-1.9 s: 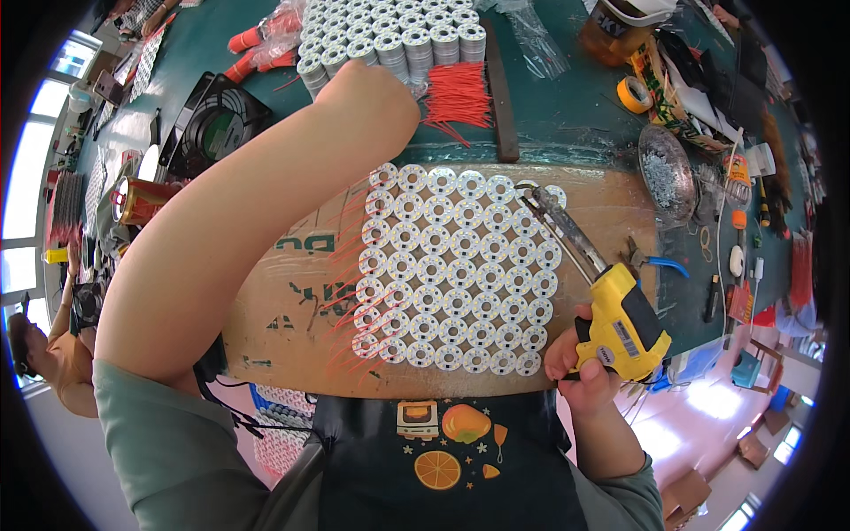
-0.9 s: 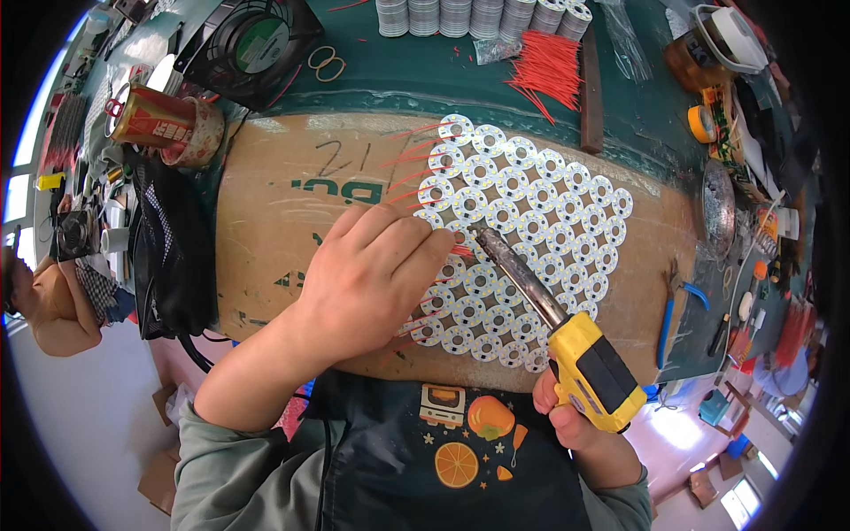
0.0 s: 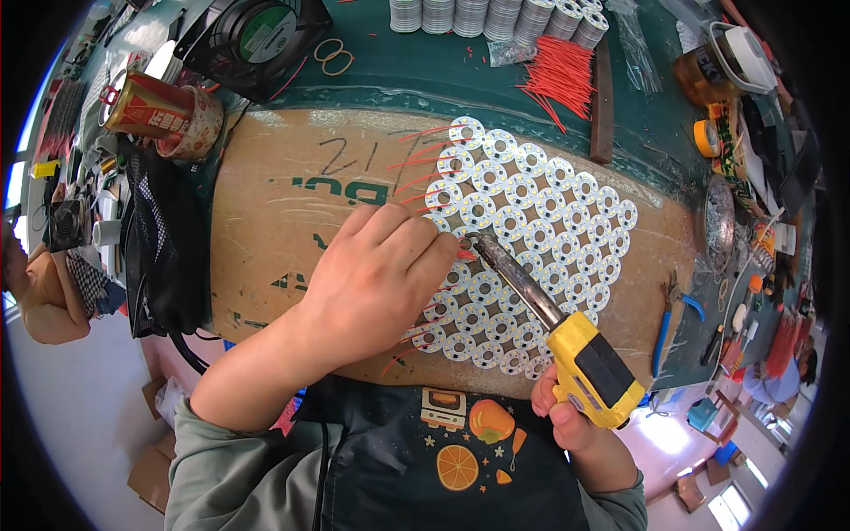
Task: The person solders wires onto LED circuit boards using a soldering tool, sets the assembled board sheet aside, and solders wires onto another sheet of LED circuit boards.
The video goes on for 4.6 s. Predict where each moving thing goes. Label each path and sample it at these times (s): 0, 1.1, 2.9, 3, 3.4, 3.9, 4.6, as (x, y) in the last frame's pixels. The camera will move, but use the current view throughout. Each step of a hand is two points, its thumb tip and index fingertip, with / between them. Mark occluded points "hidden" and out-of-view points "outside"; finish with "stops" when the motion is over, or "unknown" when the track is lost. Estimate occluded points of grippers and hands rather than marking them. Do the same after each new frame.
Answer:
yellow soldering gun: (575, 344) (584, 342) (581, 342) (585, 343) (584, 356) (577, 357) (590, 361)
left hand: (422, 272)/(448, 243) (430, 253)/(443, 241) unknown
right hand: (538, 420)/(540, 367) (560, 422)/(549, 349) (552, 423)/(544, 355) (562, 426)/(547, 353) (549, 419)/(552, 411) (543, 417)/(548, 414) (552, 437)/(550, 372)

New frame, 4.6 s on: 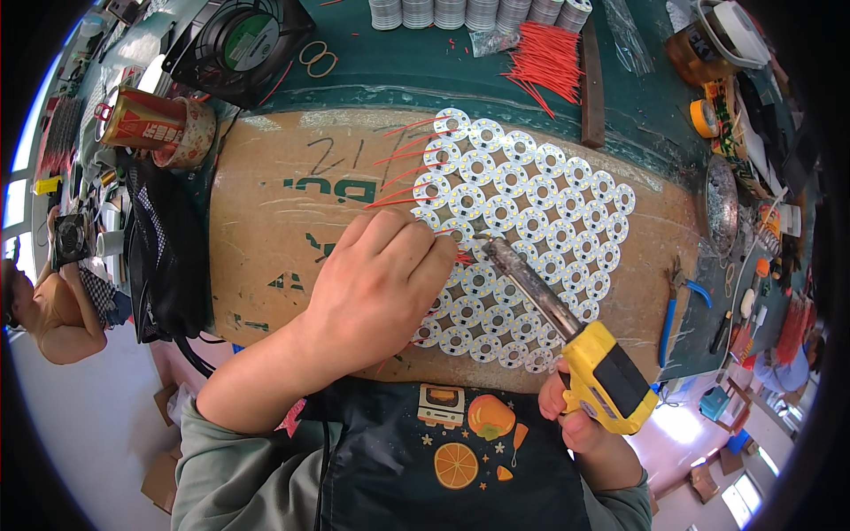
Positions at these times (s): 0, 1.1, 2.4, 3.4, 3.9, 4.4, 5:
yellow soldering gun: (592, 352) (586, 321) (596, 323) (580, 332) (599, 333) (603, 292) (592, 287)
bunch of red wires: (464, 258) (463, 231) (463, 232) (467, 250) (466, 249) (471, 203) (473, 205)
left hand: (429, 275)/(449, 242) (423, 239)/(452, 216) (424, 239)/(451, 216) (425, 254)/(458, 230) (427, 253)/(460, 230) (451, 203)/(469, 184) (441, 202)/(468, 187)
right hand: (555, 431)/(553, 364) (551, 396)/(552, 378) (561, 413)/(557, 330) (552, 400)/(554, 397) (563, 417)/(560, 339) (566, 384)/(570, 307) (559, 372)/(559, 317)

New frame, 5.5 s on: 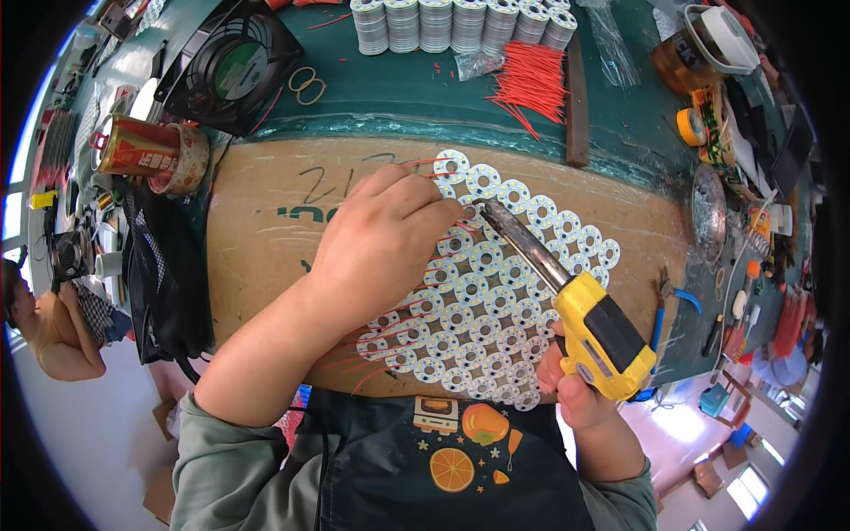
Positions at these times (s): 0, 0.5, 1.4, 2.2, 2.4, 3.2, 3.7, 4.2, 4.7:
yellow soldering gun: (583, 304) (584, 326) (580, 320) (601, 312) (613, 294) (586, 270) (582, 267) (596, 272) (591, 284)
bunch of red wires: (464, 227) (470, 241) (468, 239) (477, 179) (473, 181) (476, 177) (479, 179) (478, 179) (481, 187)
left hand: (433, 227)/(457, 210) (434, 244)/(460, 223) (436, 241)/(458, 224) (457, 182)/(450, 170) (460, 185)/(459, 173) (457, 189)/(470, 179) (455, 190)/(471, 180) (456, 190)/(469, 180) (460, 198)/(470, 188)
right hand: (545, 389)/(548, 326) (548, 407)/(552, 336) (546, 398)/(548, 343) (581, 391)/(565, 321) (599, 379)/(575, 312) (557, 357)/(561, 288) (556, 350)/(558, 303) (566, 358)/(568, 293) (563, 364)/(563, 305)

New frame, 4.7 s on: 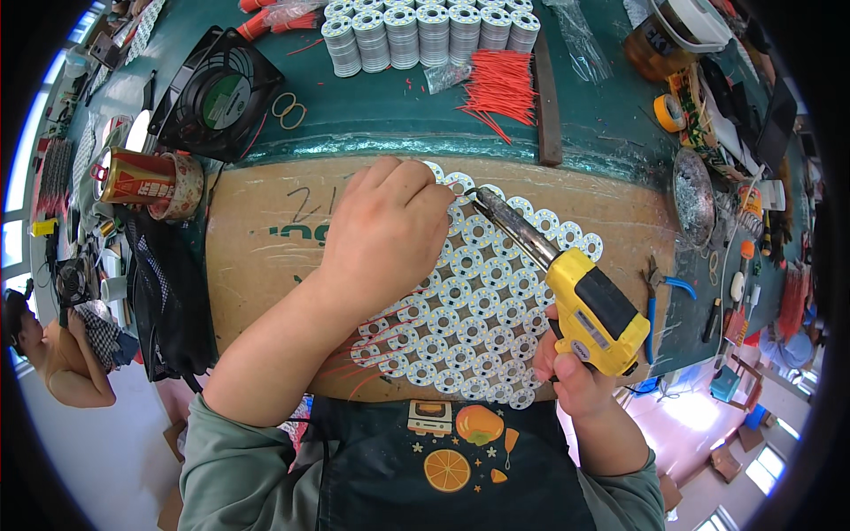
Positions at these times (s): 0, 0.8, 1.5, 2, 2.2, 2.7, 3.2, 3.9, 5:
yellow soldering gun: (575, 280) (596, 283) (646, 266) (646, 262) (647, 262) stops
left hand: (438, 208)/(447, 197) (440, 210)/(449, 197) (474, 123)/(481, 105) (484, 102)/(474, 97) (472, 105)/(470, 95) (482, 97)/(481, 91) (488, 100)/(483, 89) (412, 70)/(411, 70) (461, 106)/(458, 91)
right hand: (551, 360)/(550, 303) (571, 367)/(561, 301) (619, 343)/(604, 276) (616, 328)/(606, 274) (617, 327)/(608, 274) stops

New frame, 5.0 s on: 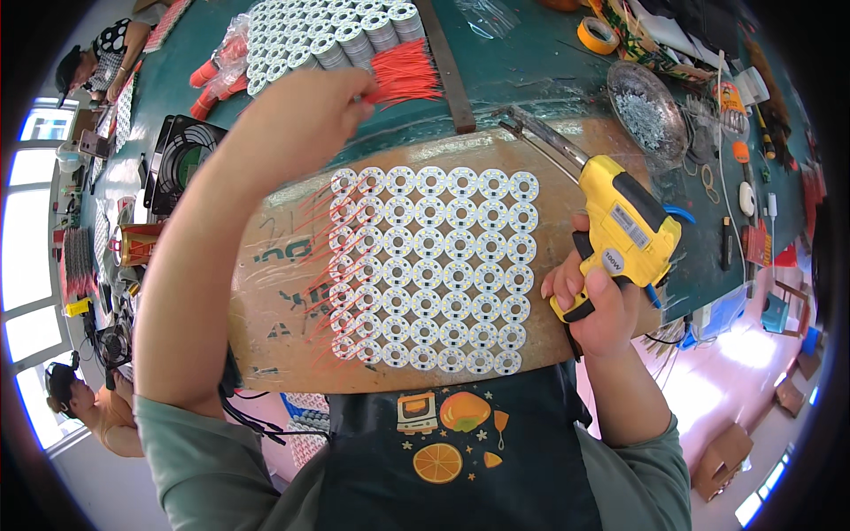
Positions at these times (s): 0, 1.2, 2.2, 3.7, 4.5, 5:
yellow soldering gun: (608, 187) (532, 222) (534, 220) (547, 239) (546, 228) (558, 241)
bunch of red wires: (373, 96) (404, 190) (404, 192) (413, 198) (414, 197) (404, 207)
left hand: (364, 110)/(363, 98) (380, 204)/(388, 182) (381, 201)/(386, 182) (384, 212)/(394, 189) (383, 212)/(395, 189) (376, 222)/(386, 198)
right hand: (591, 270)/(573, 213) (529, 319)/(522, 296) (527, 311)/(529, 264) (533, 339)/(535, 278) (542, 319)/(528, 277) (551, 342)/(536, 269)

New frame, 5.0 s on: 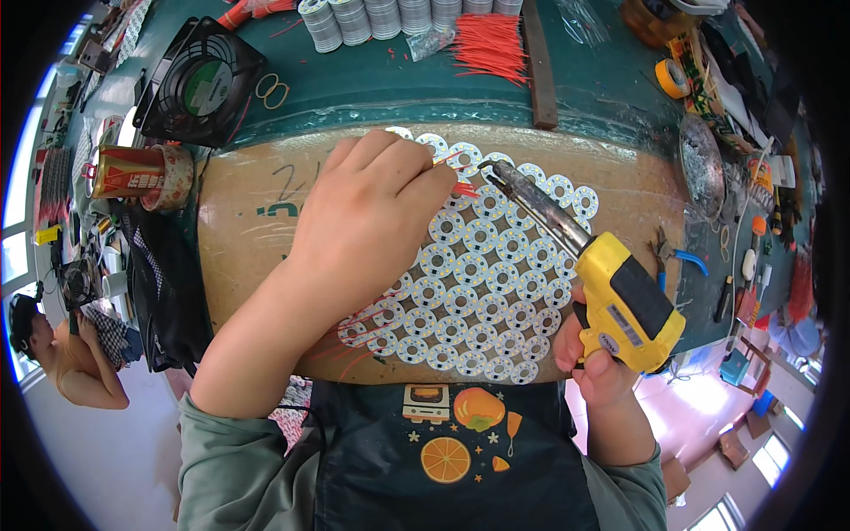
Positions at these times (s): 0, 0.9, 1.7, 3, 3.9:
yellow soldering gun: (607, 267) (582, 275) (591, 275) (586, 291) (658, 229)
bunch of red wires: (464, 190) (455, 198) (456, 198) hidden (452, 221)
left hand: (424, 199)/(447, 175) (413, 215)/(438, 188) (424, 217)/(435, 186) unknown
right hand: (590, 366)/(570, 285) (561, 374)/(553, 308) (573, 374)/(555, 304) (560, 385)/(558, 318) (629, 321)/(622, 246)

